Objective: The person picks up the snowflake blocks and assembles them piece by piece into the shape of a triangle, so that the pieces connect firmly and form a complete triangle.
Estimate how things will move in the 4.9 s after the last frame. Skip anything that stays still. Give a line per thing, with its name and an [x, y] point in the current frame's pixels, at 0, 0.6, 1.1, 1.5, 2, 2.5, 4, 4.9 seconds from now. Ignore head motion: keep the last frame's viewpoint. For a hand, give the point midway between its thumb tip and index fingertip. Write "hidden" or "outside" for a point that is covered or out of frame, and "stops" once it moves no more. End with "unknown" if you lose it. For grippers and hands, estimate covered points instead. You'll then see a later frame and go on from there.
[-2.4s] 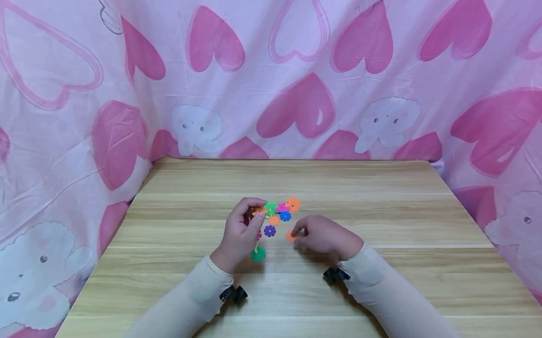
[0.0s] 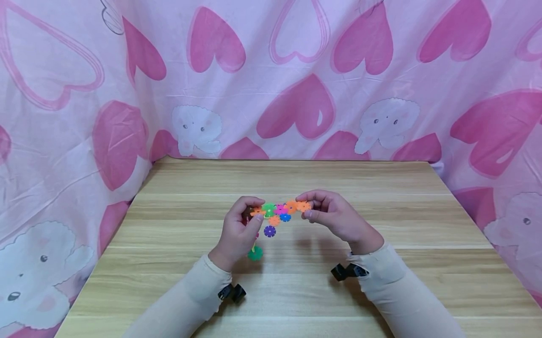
multicolored snowflake block chain: [269, 209] [269, 211] [269, 208] [273, 209] [279, 209] [273, 218] [270, 243] [270, 244]
orange snowflake block: [304, 207] [302, 210] [301, 207] [304, 208] [306, 211] hidden [300, 250] [301, 250]
purple snowflake block: [269, 231] [269, 231] [269, 231] [269, 231] [269, 231] [269, 231] [295, 235] [300, 238]
right hand: [300, 207] [298, 212] [298, 209] [290, 214] [289, 214] [285, 214] [294, 236] [299, 241]

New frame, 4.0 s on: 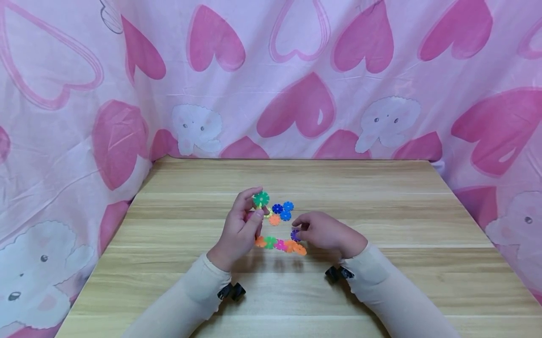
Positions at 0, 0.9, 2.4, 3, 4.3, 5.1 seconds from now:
multicolored snowflake block chain: [270, 242] [270, 243] [271, 255] [271, 256] [270, 245] [272, 248]
orange snowflake block: [301, 250] [301, 250] [299, 271] [298, 274] [299, 254] [302, 255]
purple snowflake block: [296, 235] [300, 237] [286, 218] [285, 220] [276, 208] [273, 208]
blue snowflake block: [285, 216] [285, 216] hidden hidden [288, 219] [302, 236]
left hand: [264, 199] [264, 201] [276, 216] [277, 218] [267, 205] [263, 206]
right hand: [294, 235] [300, 241] [281, 223] [280, 223] [292, 229] [302, 240]

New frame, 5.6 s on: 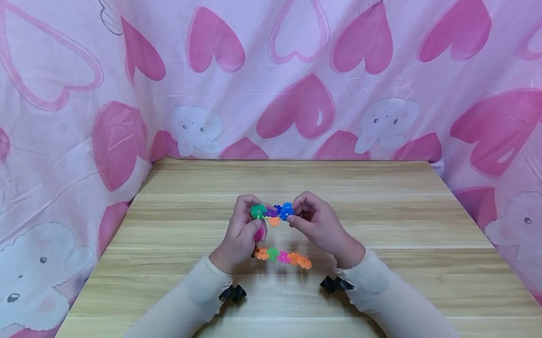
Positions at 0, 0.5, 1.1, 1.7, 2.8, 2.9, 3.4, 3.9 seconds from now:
orange snowflake block: [305, 263] [304, 263] [304, 260] [304, 256] [301, 254] stops
purple snowflake block: [271, 212] [270, 216] [272, 218] [270, 214] [265, 212] [264, 211] [259, 207] [263, 209]
blue snowflake block: [286, 213] [283, 217] [282, 219] [279, 214] [276, 213] [275, 213] [269, 207] [274, 209]
left hand: [260, 214] [263, 216] [269, 219] [265, 215] [260, 212] [259, 211] stops

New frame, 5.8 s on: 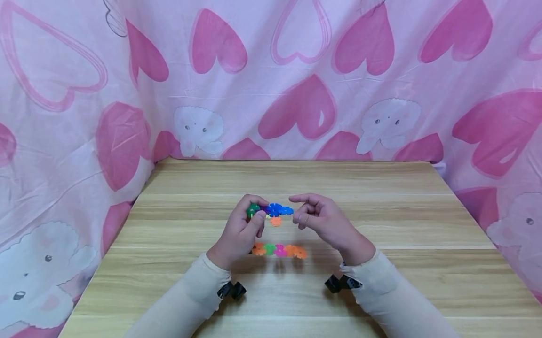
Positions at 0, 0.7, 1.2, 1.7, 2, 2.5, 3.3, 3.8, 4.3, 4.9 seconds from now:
dark blue snowflake block: hidden hidden hidden [285, 212] [297, 208] [299, 207] [297, 210] [293, 209] stops
right hand: [292, 207] [281, 207] [281, 212] [289, 214] [299, 209] [301, 207] [300, 213] [294, 210] [288, 212] [278, 223]

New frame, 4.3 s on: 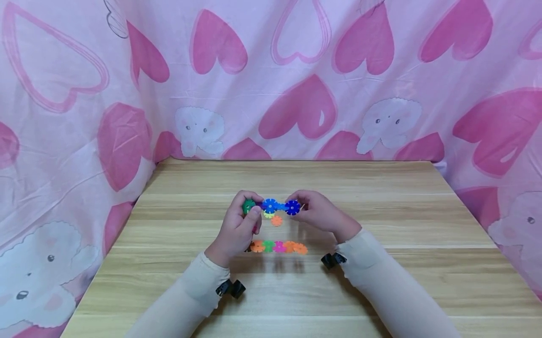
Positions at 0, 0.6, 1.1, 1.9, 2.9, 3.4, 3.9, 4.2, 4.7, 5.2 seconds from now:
orange snowflake block: [276, 221] [276, 221] [276, 221] [291, 216] [305, 207] [304, 209] [303, 205] stops
right hand: [288, 212] [278, 222] [276, 223] [292, 217] [304, 210] [302, 213] [303, 205] [288, 208] [272, 214] [270, 216]

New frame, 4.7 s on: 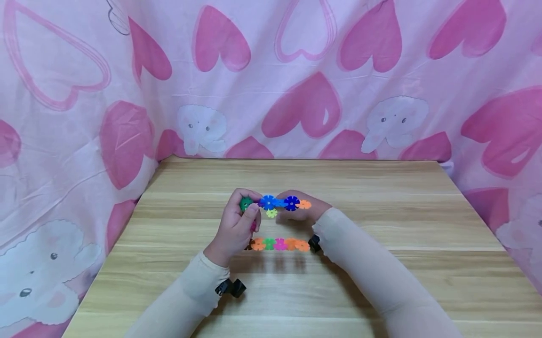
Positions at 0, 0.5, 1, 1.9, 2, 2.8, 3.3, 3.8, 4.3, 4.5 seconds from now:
multicolored snowflake block chain: [270, 244] [269, 245] [270, 246] [270, 243] [269, 244] [273, 246] [272, 228] [281, 225] [290, 227] [296, 229]
orange snowflake block: [302, 246] [302, 247] [303, 247] [304, 244] [304, 244] [307, 247] [306, 217] [309, 204] [310, 198] [311, 198]
purple snowflake block: [258, 203] [258, 203] [257, 203] [256, 201] [256, 200] [259, 203] [240, 194] [252, 198] [262, 205] [265, 208]
blue snowflake block: [268, 202] [267, 202] [267, 203] [266, 201] [266, 201] [268, 202] [251, 190] [262, 193] [272, 201] [275, 204]
light blue snowflake block: [279, 203] [279, 203] [279, 203] [278, 200] [277, 201] [280, 203] [263, 185] [273, 189] [284, 198] [285, 200]
dark blue snowflake block: [291, 203] [291, 203] [290, 204] [290, 200] [289, 201] [291, 202] [274, 182] [284, 184] [295, 194] [297, 194]
orange snowflake block: [304, 205] [305, 205] [304, 205] [304, 201] [303, 201] [305, 203] [286, 178] [296, 181] [308, 191] [309, 191]
yellow-green snowflake block: [271, 213] [273, 216] [282, 217] [320, 202] [320, 202] [317, 203] [298, 174] [309, 177] [322, 188] [323, 187]
left hand: [259, 202] [259, 203] [259, 203] [256, 200] [256, 201] [259, 202] [241, 192] [252, 197] [263, 205] [267, 206]
right hand: [275, 214] [273, 216] [285, 215] [320, 201] [321, 201] [316, 201] [303, 215] [307, 205] [315, 191] [316, 190]

